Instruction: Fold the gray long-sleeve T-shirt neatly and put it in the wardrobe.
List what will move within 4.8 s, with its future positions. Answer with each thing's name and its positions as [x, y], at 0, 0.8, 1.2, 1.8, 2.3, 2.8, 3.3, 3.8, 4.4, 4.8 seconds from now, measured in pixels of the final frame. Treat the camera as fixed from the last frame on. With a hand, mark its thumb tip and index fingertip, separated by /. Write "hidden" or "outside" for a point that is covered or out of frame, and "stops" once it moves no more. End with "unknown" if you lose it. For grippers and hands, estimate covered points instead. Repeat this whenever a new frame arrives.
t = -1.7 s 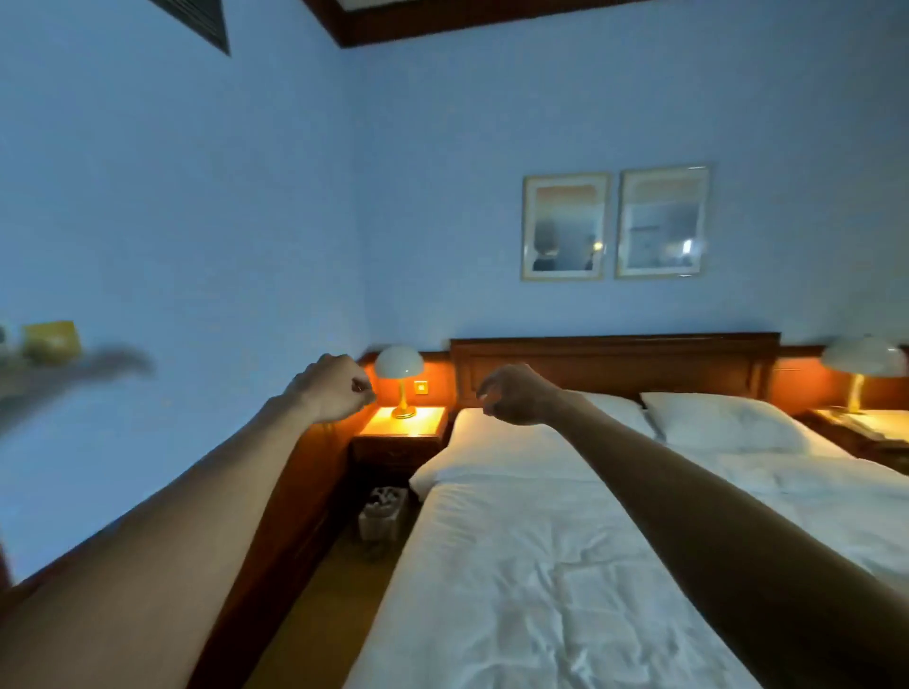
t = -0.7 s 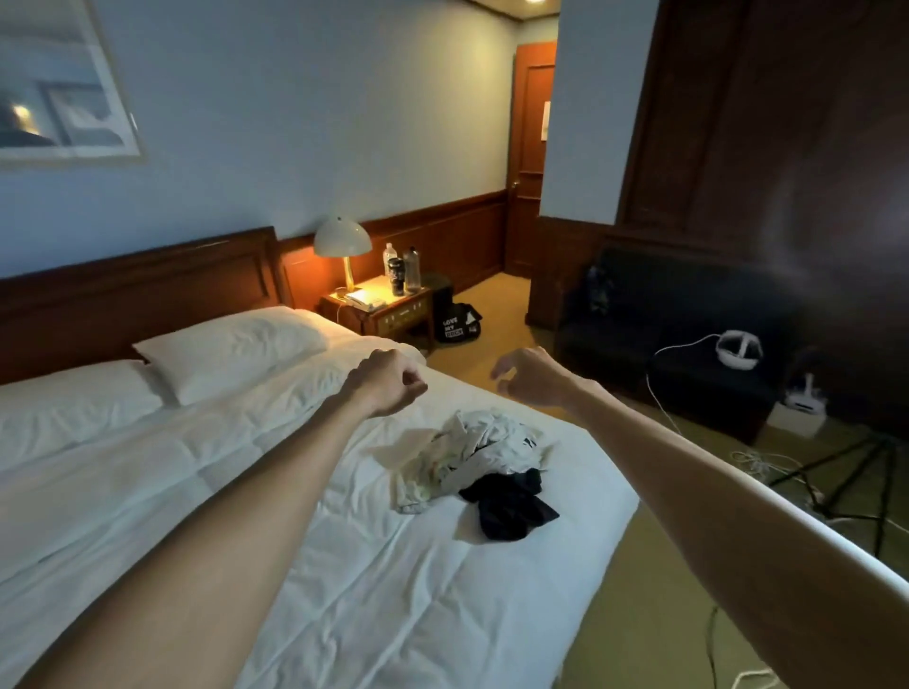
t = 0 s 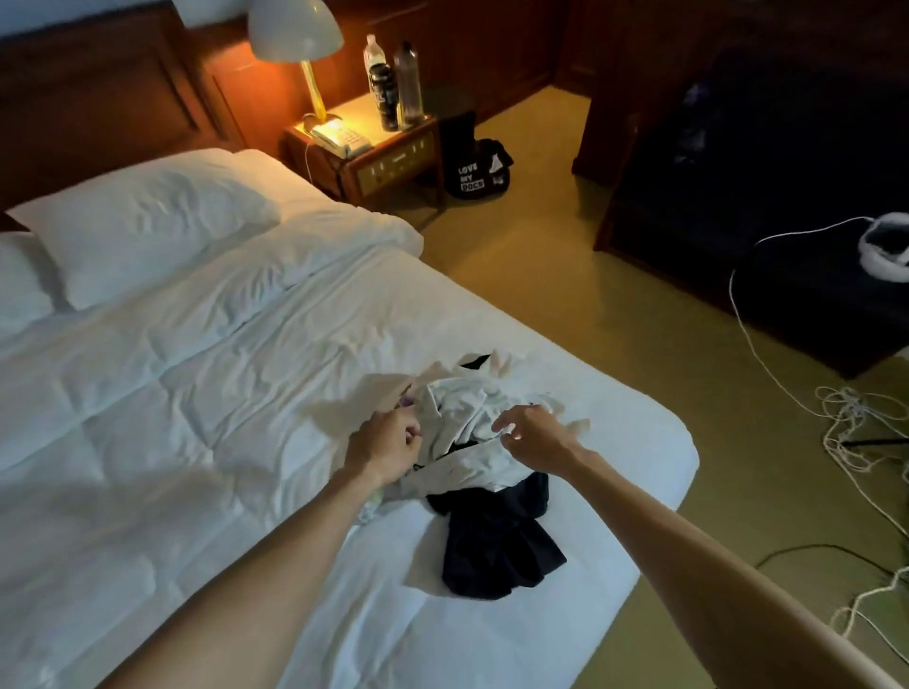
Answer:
gray long-sleeve T-shirt: [457, 433] [428, 432] [340, 442] hidden hidden hidden hidden hidden hidden hidden
left hand: [414, 436]/[421, 441] [375, 458]/[381, 445] [212, 408]/[227, 423] unknown
right hand: [508, 435]/[495, 432] [417, 411]/[414, 407] [256, 346]/[259, 346] unknown

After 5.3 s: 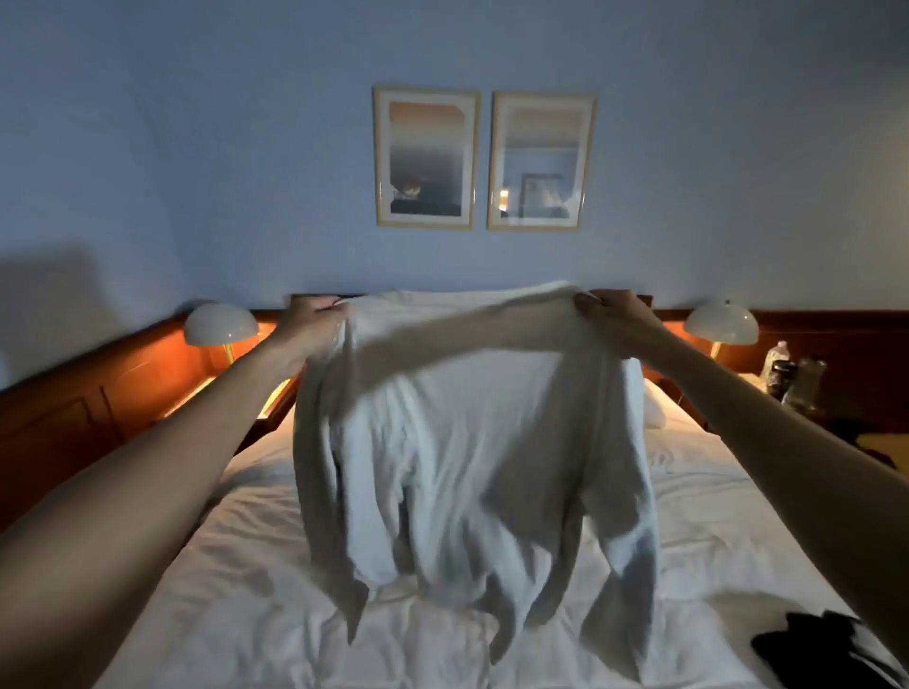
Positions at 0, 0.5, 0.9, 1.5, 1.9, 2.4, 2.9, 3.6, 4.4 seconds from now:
gray long-sleeve T-shirt: [472, 448] [347, 460] [493, 519] outside outside outside outside outside outside
left hand: [348, 308]/[359, 308] [281, 241]/[284, 252] [498, 347]/[503, 349] [610, 584]/[616, 592] [655, 599]/[663, 599] outside outside outside outside/[473, 676]
right hand: [580, 298]/[582, 317] [427, 385]/[400, 394] [586, 494]/[572, 488] outside outside outside outside outside [510, 633]/[505, 628]

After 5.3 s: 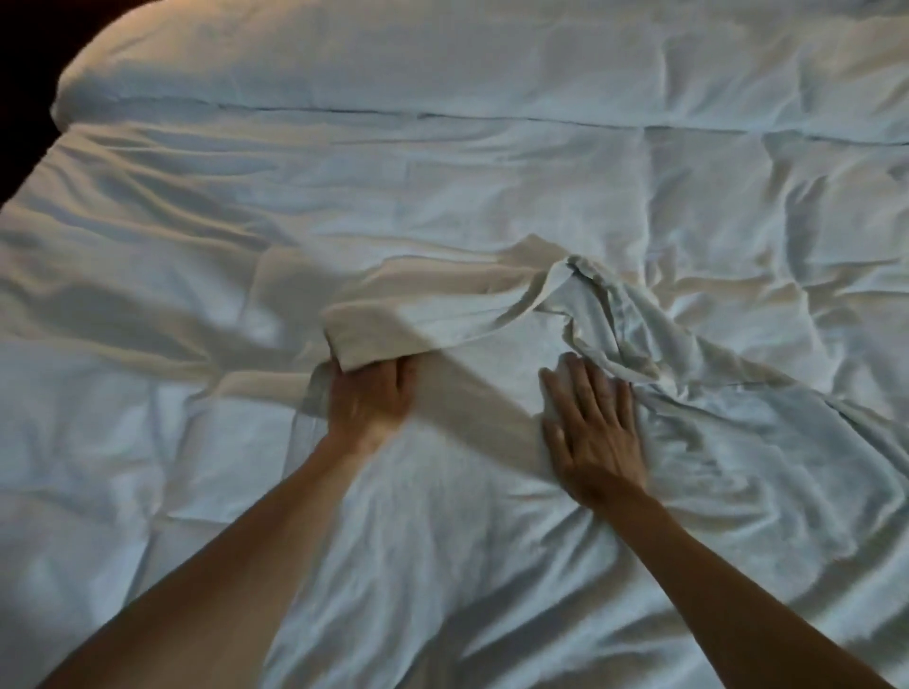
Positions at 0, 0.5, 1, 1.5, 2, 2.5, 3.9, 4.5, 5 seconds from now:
gray long-sleeve T-shirt: [547, 519] [554, 505] [569, 505] [578, 514] [579, 510] [577, 499] [644, 570] [606, 626] [588, 617]
left hand: [398, 374]/[391, 365] [434, 392]/[406, 363] [624, 457]/[613, 406] [621, 457]/[611, 404] [622, 457]/[611, 406] [640, 458]/[618, 407] outside/[694, 613] outside outside
right hand: [550, 420]/[550, 371] [551, 417]/[548, 373] [725, 345]/[755, 365] [725, 334]/[739, 340] [831, 330]/[827, 330] [905, 443]/[902, 465] outside outside outside

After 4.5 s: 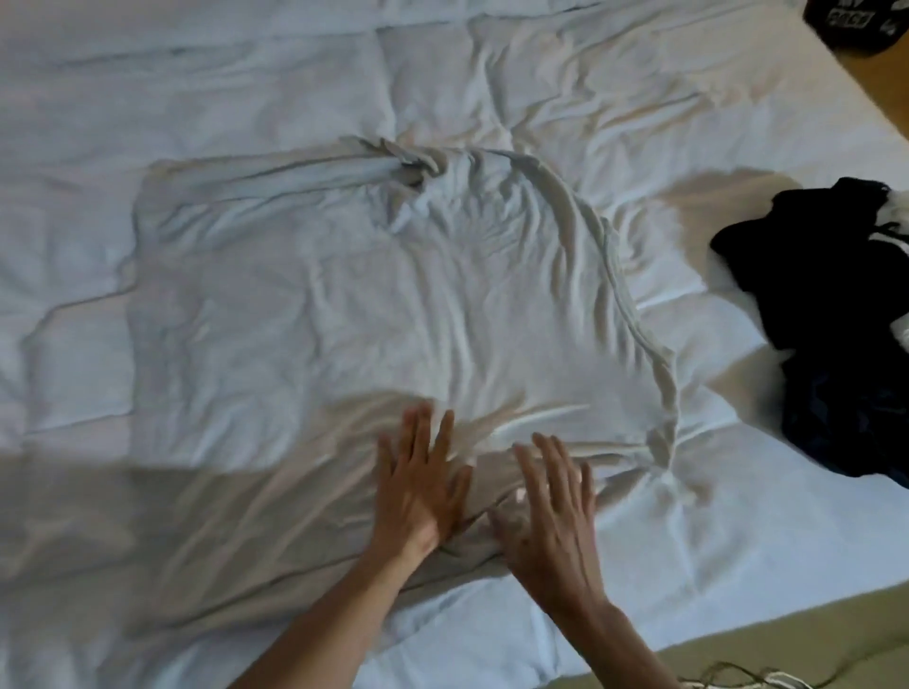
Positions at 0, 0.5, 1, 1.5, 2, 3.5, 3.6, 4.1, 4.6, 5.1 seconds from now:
gray long-sleeve T-shirt: [391, 362] [379, 362] [372, 364] [366, 366] [360, 324] [361, 296] [370, 297] [370, 298] [365, 291] [365, 299]
left hand: [465, 465]/[443, 419] [244, 585]/[257, 508] [299, 573]/[329, 511] [324, 533]/[355, 492] [325, 401]/[327, 392] [319, 359]/[291, 324] [308, 457]/[292, 431] [206, 429]/[213, 444] [198, 431]/[166, 431] [171, 445]/[161, 461]
right hand: [496, 504]/[518, 444] [401, 528]/[397, 525] [480, 591]/[477, 528] [556, 506]/[548, 496] [512, 364]/[513, 318] [410, 354]/[405, 329] [397, 409]/[387, 383] [401, 358]/[403, 363] [375, 454]/[366, 434] [354, 421]/[360, 432]

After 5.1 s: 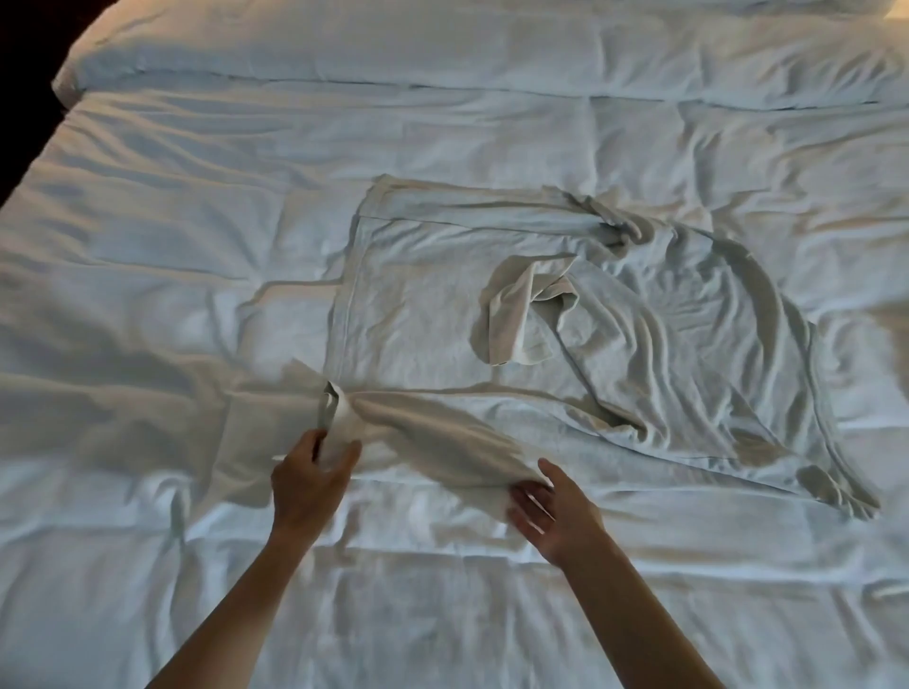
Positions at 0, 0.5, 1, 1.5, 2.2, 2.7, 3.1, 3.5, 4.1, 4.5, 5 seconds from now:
gray long-sleeve T-shirt: [568, 348] [559, 347] [509, 366] [511, 370] [549, 381] [553, 387] [528, 388] [530, 388] [530, 383] [521, 383] [539, 381]
left hand: [358, 439]/[340, 450] [318, 423]/[317, 453] [314, 478]/[269, 463] [609, 550]/[622, 523] [590, 522]/[603, 505] [608, 509]/[595, 481] [567, 475]/[551, 469] [587, 459]/[557, 460] [579, 460]/[567, 443] [588, 455]/[579, 437] [474, 455]/[450, 449]
right hand: [527, 463]/[527, 476] [513, 475]/[509, 482] [552, 515]/[544, 520] [787, 515]/[841, 510] [826, 527]/[814, 519] [799, 522]/[789, 527] [706, 454]/[720, 460] [730, 445]/[746, 436] [822, 534]/[821, 530] [825, 545]/[832, 525] [564, 465]/[557, 434]

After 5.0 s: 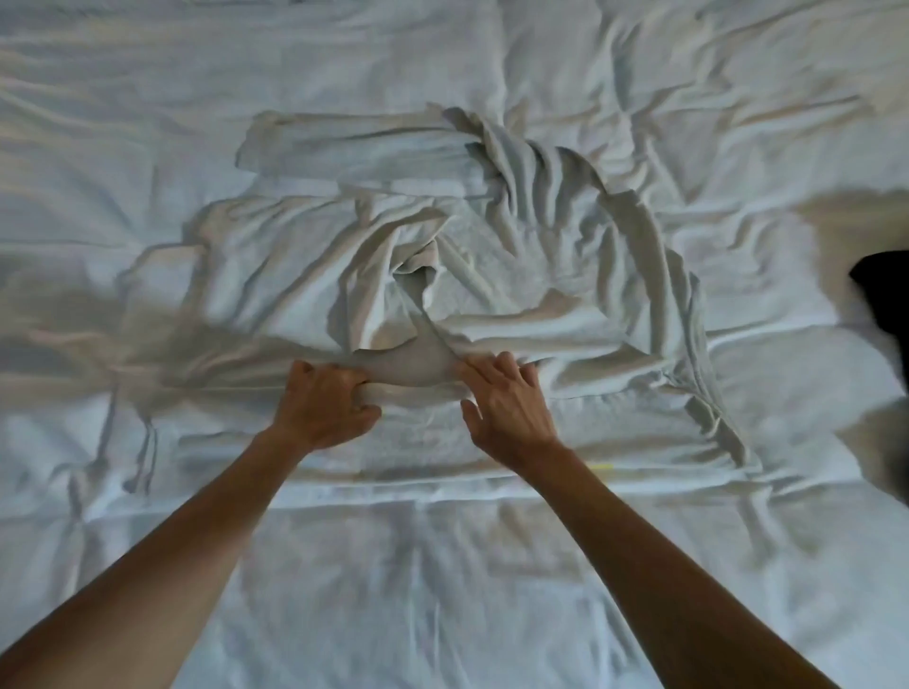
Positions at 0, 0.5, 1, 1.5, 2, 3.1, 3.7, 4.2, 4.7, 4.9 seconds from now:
gray long-sleeve T-shirt: [440, 320] [423, 320] [433, 323] [421, 314] [455, 315] [442, 317] [434, 322] [428, 323] [401, 328] [402, 324]
left hand: [375, 403]/[359, 400] [354, 415]/[339, 372] [256, 425]/[238, 388] [495, 293]/[512, 260] [492, 266]/[515, 258] [333, 312]/[324, 314] [245, 413]/[238, 440] [175, 342]/[195, 352] [345, 405]/[389, 406] [292, 369]/[315, 352]
right hand: [471, 403]/[463, 372] [424, 442]/[421, 401] [425, 446]/[427, 406] [507, 451]/[524, 409] [509, 453]/[526, 406] [566, 368]/[547, 355] [495, 423]/[486, 413] [448, 408]/[435, 400] [413, 396]/[413, 383] [432, 390]/[429, 373]

